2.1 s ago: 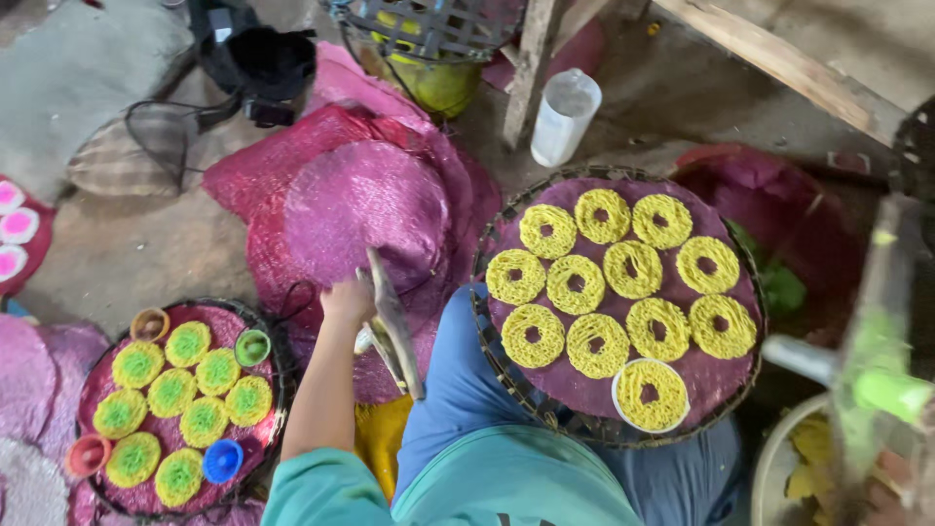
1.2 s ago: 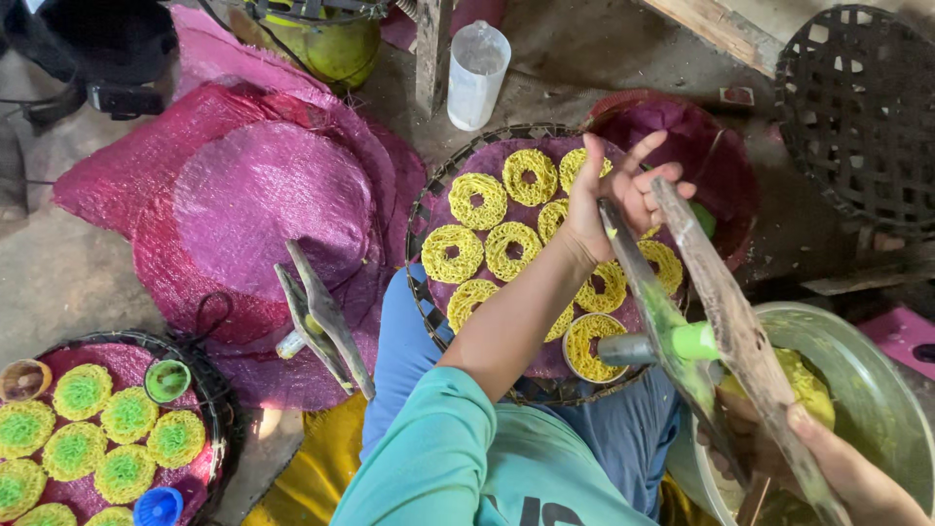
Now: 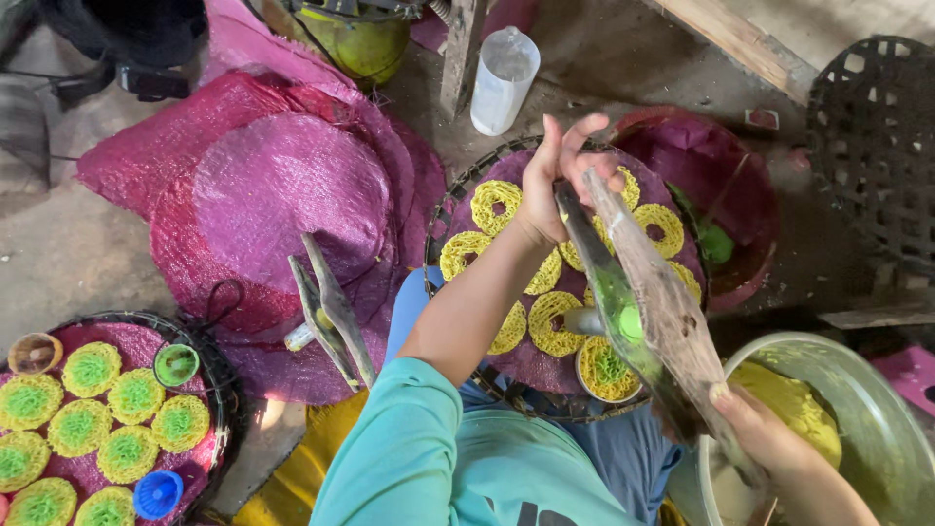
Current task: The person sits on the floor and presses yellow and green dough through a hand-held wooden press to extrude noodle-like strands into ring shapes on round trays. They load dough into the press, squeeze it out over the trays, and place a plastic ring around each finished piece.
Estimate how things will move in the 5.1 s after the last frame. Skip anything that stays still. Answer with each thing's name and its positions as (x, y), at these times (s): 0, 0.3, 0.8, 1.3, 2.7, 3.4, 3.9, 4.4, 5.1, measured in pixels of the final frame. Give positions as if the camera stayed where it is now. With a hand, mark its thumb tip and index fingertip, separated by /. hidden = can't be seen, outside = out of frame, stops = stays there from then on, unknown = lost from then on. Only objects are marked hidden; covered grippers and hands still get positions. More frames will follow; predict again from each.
wooden press barrel with metal nozzle (green dough): (614, 310) (600, 306) (564, 289) (514, 287) (508, 138) (504, 135) (576, 212) (562, 216) (581, 123)
wooden press plunger with green peg: (672, 321) (652, 315) (618, 286) (563, 282) (548, 131) (541, 132) (615, 213) (601, 215) (615, 122)
left hand: (544, 113)/(607, 116) (516, 123)/(562, 134) (462, 86)/(553, 68) (391, 120)/(443, 114) outside outside (480, 9)/(530, 18) (476, 42)/(513, 61) outside
right hand: (722, 391)/(671, 394) (706, 375)/(659, 385) (679, 359)/(626, 357) (635, 337)/(611, 363) (617, 193)/(584, 224) (601, 189)/(585, 225) (682, 279)/(660, 288) (659, 282)/(646, 292) (668, 176)/(651, 199)

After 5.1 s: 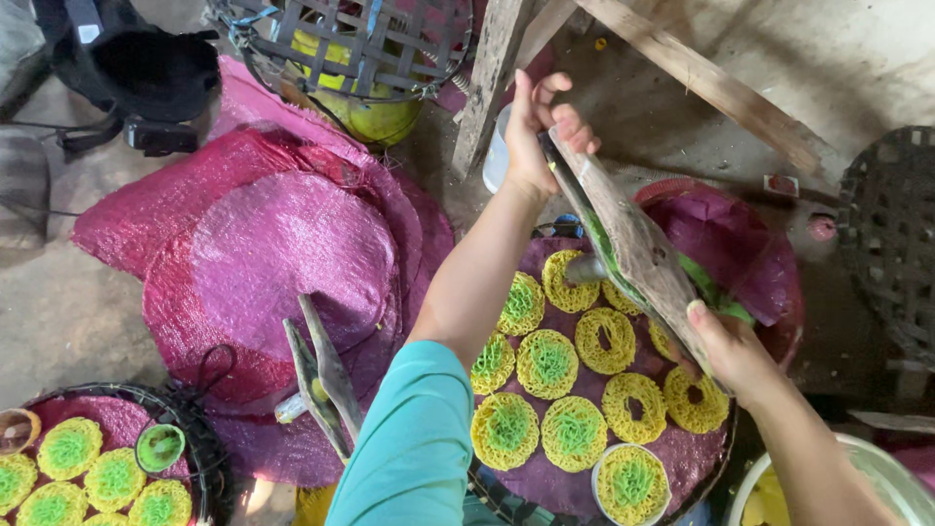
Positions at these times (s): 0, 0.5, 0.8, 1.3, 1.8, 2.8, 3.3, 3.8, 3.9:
wooden press barrel with metal nozzle (green dough): (602, 251) (603, 247) (659, 313) (647, 339) (642, 318) outside outside outside outside
wooden press plunger with green peg: (640, 256) (644, 258) (706, 323) (693, 344) (680, 323) outside outside outside outside
left hand: (514, 75)/(565, 86) (520, 64)/(575, 75) (595, 100)/(654, 121) (586, 155)/(625, 180) (587, 127)/(644, 149) outside outside outside outside
right hand: (697, 309)/(677, 325) (691, 319)/(678, 323) (753, 387)/(718, 411) (740, 408)/(725, 418) (704, 411)/(699, 389) outside outside outside outside

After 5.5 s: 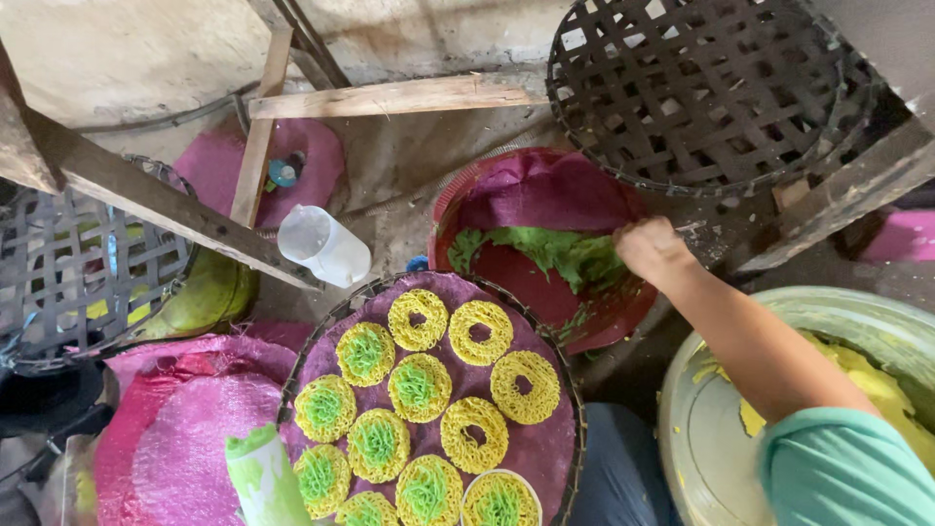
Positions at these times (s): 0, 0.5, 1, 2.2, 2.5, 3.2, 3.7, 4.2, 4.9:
wooden spatula with green dough: (602, 256) (586, 276) (623, 282) outside outside outside outside outside outside
right hand: (626, 242)/(626, 240) (613, 275)/(613, 276) (686, 318)/(699, 313) outside outside outside outside outside outside

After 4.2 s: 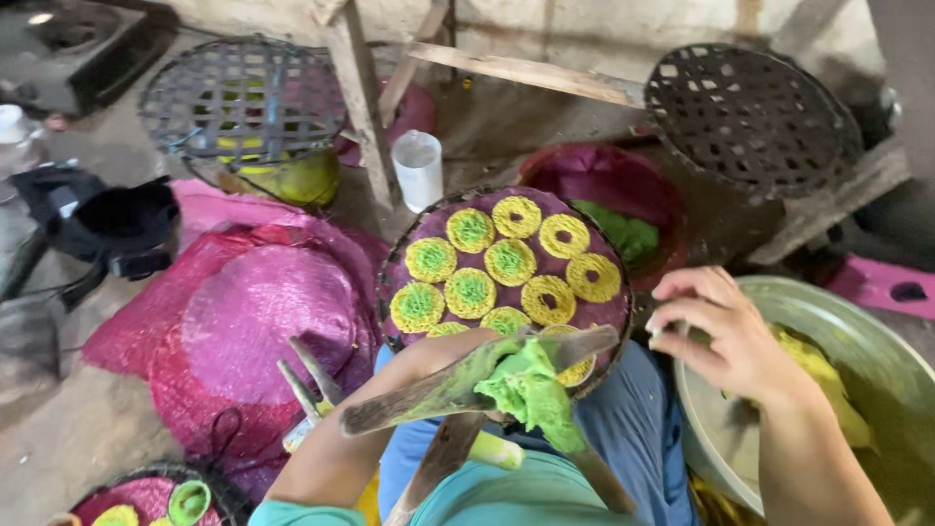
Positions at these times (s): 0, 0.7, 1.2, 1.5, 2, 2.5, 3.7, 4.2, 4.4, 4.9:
wooden press barrel with metal nozzle (green dough): (475, 380) (474, 396) (477, 414) (440, 391) (458, 372) (450, 354) (553, 139) (527, 144) (459, 147) (418, 140)
wooden press plunger with green peg: (453, 446) (450, 464) (411, 487) (406, 471) (423, 466) (420, 436) (602, 259) (575, 243) (541, 226) (554, 267)
wooden spatula with green dough: (577, 446) (577, 445) (575, 371) (536, 389) (550, 356) (651, 390) (638, 220) (617, 218) (689, 165) hidden
left hand: (499, 421)/(522, 399) (496, 430)/(511, 405) (482, 418)/(478, 373) (450, 382)/(441, 342) (460, 393)/(439, 355) (464, 364)/(456, 323) (586, 162)/(578, 137) (559, 159)/(556, 135) (512, 165)/(509, 141) (469, 168)/(477, 132)
right hand: (658, 344)/(659, 327) (605, 480)/(580, 482) (616, 386)/(587, 335) (572, 390)/(532, 366) (602, 371)/(594, 335) (538, 392)/(510, 376) (681, 225)/(713, 205) (663, 230)/(672, 206) (709, 206)/(722, 195) (596, 242)/(547, 213)

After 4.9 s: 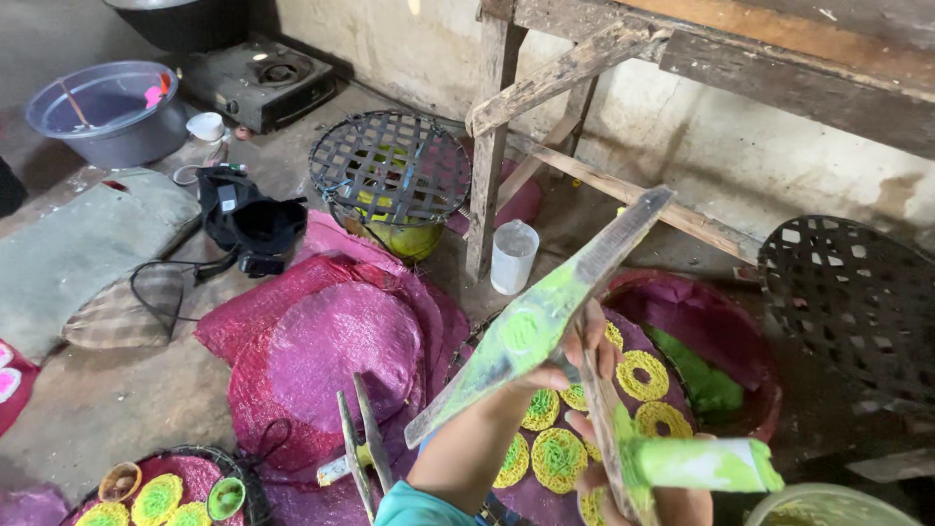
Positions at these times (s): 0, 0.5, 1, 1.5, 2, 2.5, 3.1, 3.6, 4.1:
wooden press barrel with metal nozzle (green dough): (529, 324) (566, 410) (582, 442) (637, 401) (674, 426) (647, 425) (706, 408) (715, 426) (697, 355)
wooden press plunger with green peg: (621, 453) (702, 424) (625, 440) (737, 414) (739, 417) (698, 424) (763, 411) (763, 429) (745, 357)
left hand: (568, 370)/(585, 333) (570, 448)/(598, 408) (568, 470)/(574, 441) (591, 367)/(663, 292) (626, 288)/(673, 271) (574, 282)/(611, 294) (643, 251)/(678, 271) (652, 267)/(681, 285) (642, 204)/(678, 226)
right hand: (672, 450)/(627, 390) (667, 492)/(736, 381) (604, 520)/(638, 443) (769, 522)/(679, 453) (811, 505)/(731, 486) (763, 512)/(714, 511) (830, 510)/(770, 493) outside/(787, 512) (810, 439)/(763, 445)

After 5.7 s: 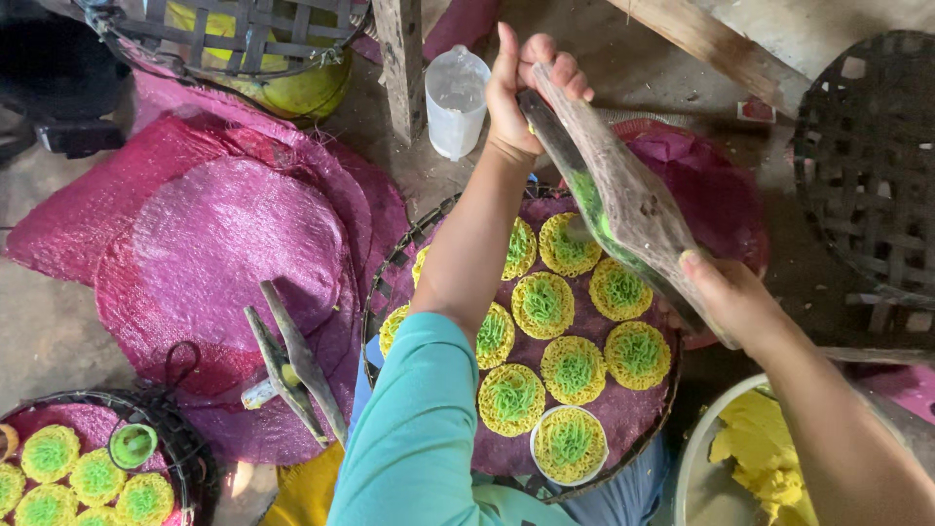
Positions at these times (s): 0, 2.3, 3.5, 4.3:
wooden press with yellow dough: (291, 368) (268, 405) (246, 403) (246, 403)
left hand: (494, 7)/(549, 44) (284, 400)/(291, 396) (318, 368)/(325, 365) (293, 371)/(298, 367)

